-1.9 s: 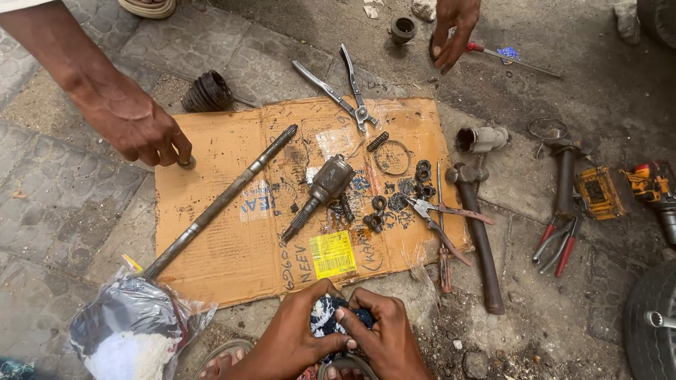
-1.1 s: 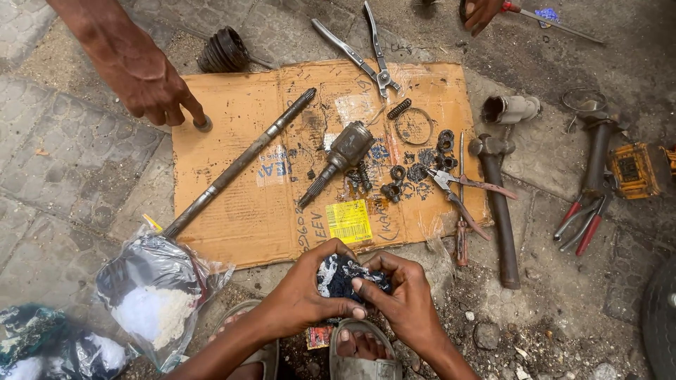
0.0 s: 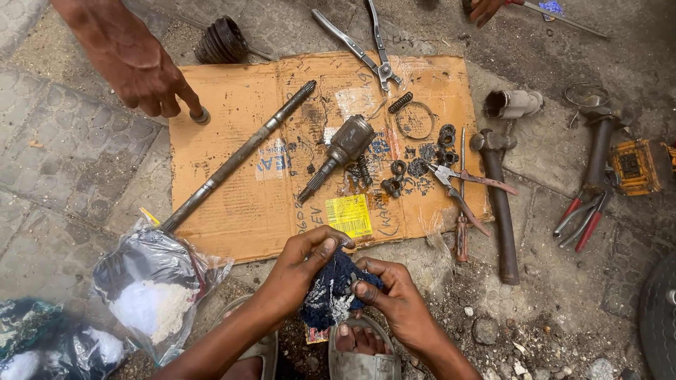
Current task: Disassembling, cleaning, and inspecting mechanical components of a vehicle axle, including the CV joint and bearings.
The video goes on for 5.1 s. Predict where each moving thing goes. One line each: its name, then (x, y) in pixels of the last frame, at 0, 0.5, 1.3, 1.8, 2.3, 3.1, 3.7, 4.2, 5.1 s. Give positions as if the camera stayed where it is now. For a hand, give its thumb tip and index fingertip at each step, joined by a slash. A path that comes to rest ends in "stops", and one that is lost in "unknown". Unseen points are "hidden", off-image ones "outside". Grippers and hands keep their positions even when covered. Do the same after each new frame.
dark blue and white rag: (335, 290) (328, 280) (331, 290) (332, 294) (324, 291) (340, 273) (313, 268) (321, 277) (319, 295)
steel roller bearing ring: hidden hidden hidden (345, 268) (344, 261) (356, 249) (345, 250) (336, 250) (348, 258)
left hand: (335, 240)/(345, 249) (340, 258)/(337, 259) (347, 264)/(339, 267) (348, 262)/(353, 258) (317, 233)/(337, 246) (352, 279)/(371, 233) (321, 240)/(334, 228) (327, 255)/(336, 237) (351, 276)/(352, 248)
right hand: (357, 284)/(353, 269) (344, 280)/(342, 257) (338, 283)/(335, 285) (360, 263)/(352, 256) (355, 270)/(350, 267) (344, 320)/(339, 258) (340, 304)/(332, 265) (361, 277)/(371, 255) (360, 271)/(364, 247)

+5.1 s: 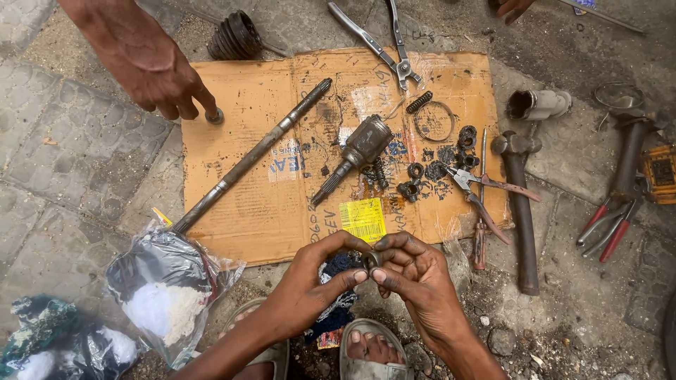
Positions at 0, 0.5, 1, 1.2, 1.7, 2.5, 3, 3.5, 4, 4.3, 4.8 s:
dark blue and white rag: (335, 296) (324, 290) (313, 283) (331, 266) (385, 271) (350, 275) (331, 287) (328, 283) (353, 267) (357, 261) (370, 282)
steel roller bearing ring: (368, 261) (343, 247) (340, 247) (340, 220) (211, 146) (218, 133) stops
steel roller bearing ring: (415, 170) (415, 170) (415, 170) (415, 170) (415, 170) (415, 170) (415, 170) (446, 165) (429, 199) (417, 223) (392, 273)
left hand: (368, 278)/(369, 249) (340, 242)/(347, 233) (345, 256)/(350, 245) (335, 220)/(339, 209) (206, 143)/(209, 136) (339, 290)/(347, 240) (343, 296)/(344, 261) (339, 273)/(332, 260) (361, 254)/(369, 234) (360, 251)/(356, 233) (364, 240)/(370, 260)
right hand: (376, 273)/(380, 248) (383, 270)/(382, 246) (358, 281)/(354, 257) (323, 304)/(331, 242) (436, 267)/(426, 273) (374, 287)/(367, 256) (458, 205)/(450, 197) (446, 179)/(448, 176) (364, 313)/(364, 287) (382, 288)/(388, 257) (392, 285)/(392, 260)

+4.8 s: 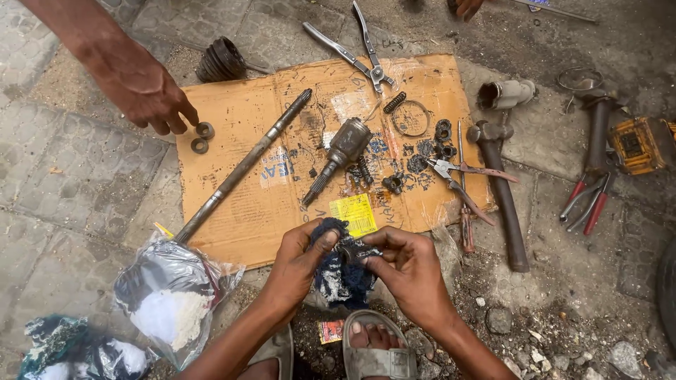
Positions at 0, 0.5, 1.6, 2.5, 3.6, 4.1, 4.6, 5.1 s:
dark blue and white rag: (341, 266) (346, 274) (353, 278) (346, 280) (339, 277) (335, 273) (326, 282) (322, 291)
steel roller bearing ring: (354, 250) (353, 258) (357, 268) hidden (348, 252) (346, 249) (339, 249) (345, 257)
left hand: (330, 227)/(340, 246) (342, 259)/(346, 243) (351, 288)/(356, 254) (349, 265)/(341, 255) (346, 259)/(348, 251) (341, 248)/(346, 243) (339, 252)/(339, 238) (317, 226)/(341, 249)
right hand: (361, 266)/(360, 244) (359, 278)/(353, 246) (372, 269)/(363, 260) (354, 289)/(354, 261) (352, 274)/(347, 258) (372, 260)/(358, 244) (352, 275)/(352, 239) (350, 274)/(355, 246)

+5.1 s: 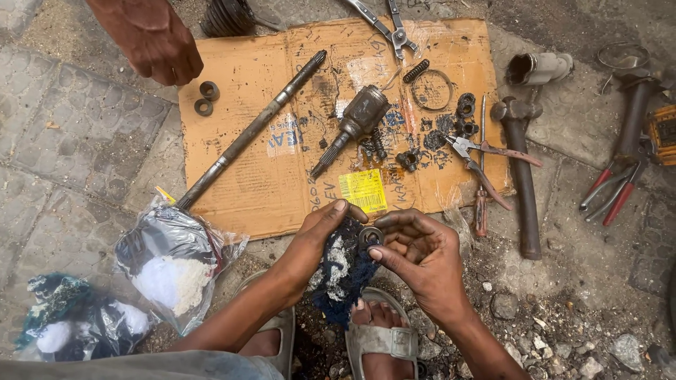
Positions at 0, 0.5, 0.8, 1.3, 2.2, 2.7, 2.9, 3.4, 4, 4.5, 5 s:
dark blue and white rag: (340, 269) (354, 259) (355, 256) (352, 238) (351, 290) (355, 255) (353, 271) (353, 283) (339, 263) (360, 277) (368, 272)
steel roller bearing ring: (371, 239) (373, 225) (363, 225) (361, 234) (360, 246) (371, 246) (362, 240) (353, 239) (349, 230) (207, 132) (204, 111)
left hand: (339, 200)/(363, 226) (367, 239)/(377, 214) (363, 243)/(375, 216) (373, 256)/(365, 227) (355, 247)/(360, 251) (367, 267)/(366, 240) (370, 258)/(364, 234) (351, 244)/(366, 232) (354, 244)/(351, 223) (226, 139)/(208, 135) (215, 131)/(201, 112)
right hand: (373, 254)/(378, 224) (377, 251)/(388, 215) (396, 242)/(410, 210) (391, 248)/(397, 233) (391, 286)/(401, 194) (459, 241)/(400, 205) (439, 261)/(413, 198) (394, 275)/(399, 237) (352, 277)/(355, 228) (393, 288)/(376, 267) (388, 284)/(383, 259)

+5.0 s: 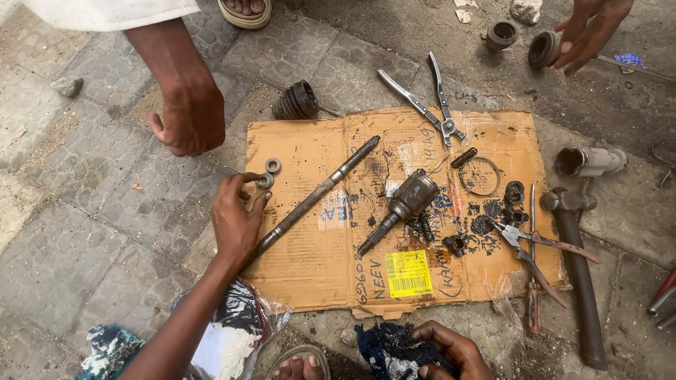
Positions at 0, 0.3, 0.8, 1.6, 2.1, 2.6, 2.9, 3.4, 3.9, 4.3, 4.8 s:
dark blue and white rag: (399, 351) (390, 334) (357, 331) (369, 337) (380, 324) (383, 302) (371, 323) (390, 336) (396, 353) (395, 344) (405, 333)
greasy black tripod joint piece: (513, 194) (513, 194) (513, 194) (512, 189) (508, 194) (387, 284) (382, 301) (400, 312) (404, 326) (410, 332) hidden
left hand: (271, 201)/(262, 184) (385, 342)/(416, 302) (360, 322)/(373, 324) (361, 315)/(364, 289) (355, 321)/(365, 283) (362, 309)/(376, 268) (379, 324)/(384, 290) (378, 326)/(375, 304) (384, 368)/(402, 303) (395, 345)/(392, 307) (403, 311)/(398, 286)
right hand: (421, 368)/(416, 338) (404, 340)/(407, 309) (536, 215)/(535, 207) (503, 203)/(511, 197) (499, 206)/(513, 200) (386, 332)/(380, 301) (393, 358)/(382, 312) (421, 336)/(430, 322) (412, 345)/(408, 324) (419, 345)/(413, 316) (400, 355)/(395, 338)

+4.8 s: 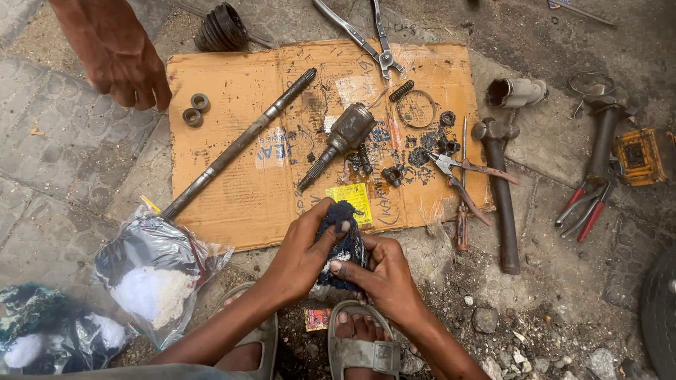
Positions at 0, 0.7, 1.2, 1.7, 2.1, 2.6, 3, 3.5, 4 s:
dark blue and white rag: (340, 248) (368, 197) (413, 123) (399, 151) (426, 165) (430, 148) (450, 161) (451, 170) (457, 186)
greasy black tripod joint piece: hidden hidden (445, 120) (404, 142) (443, 137) (451, 143) (458, 148) (479, 154) (482, 175)
left hand: (337, 228)/(333, 208) (370, 195)/(377, 187) (450, 125)/(432, 126) (397, 128)/(394, 131) (429, 150)/(423, 142) (431, 136)/(436, 136) (452, 160)/(463, 133) (461, 176)/(474, 154) (478, 199)/(469, 161)
right hand: (335, 267)/(331, 254) (375, 212)/(376, 180) (425, 138)/(427, 117) (392, 164)/(402, 132) (445, 137)/(449, 133) (429, 168)/(443, 143) (483, 176)/(493, 144) (473, 170)/(473, 148) (479, 167)/(481, 172)

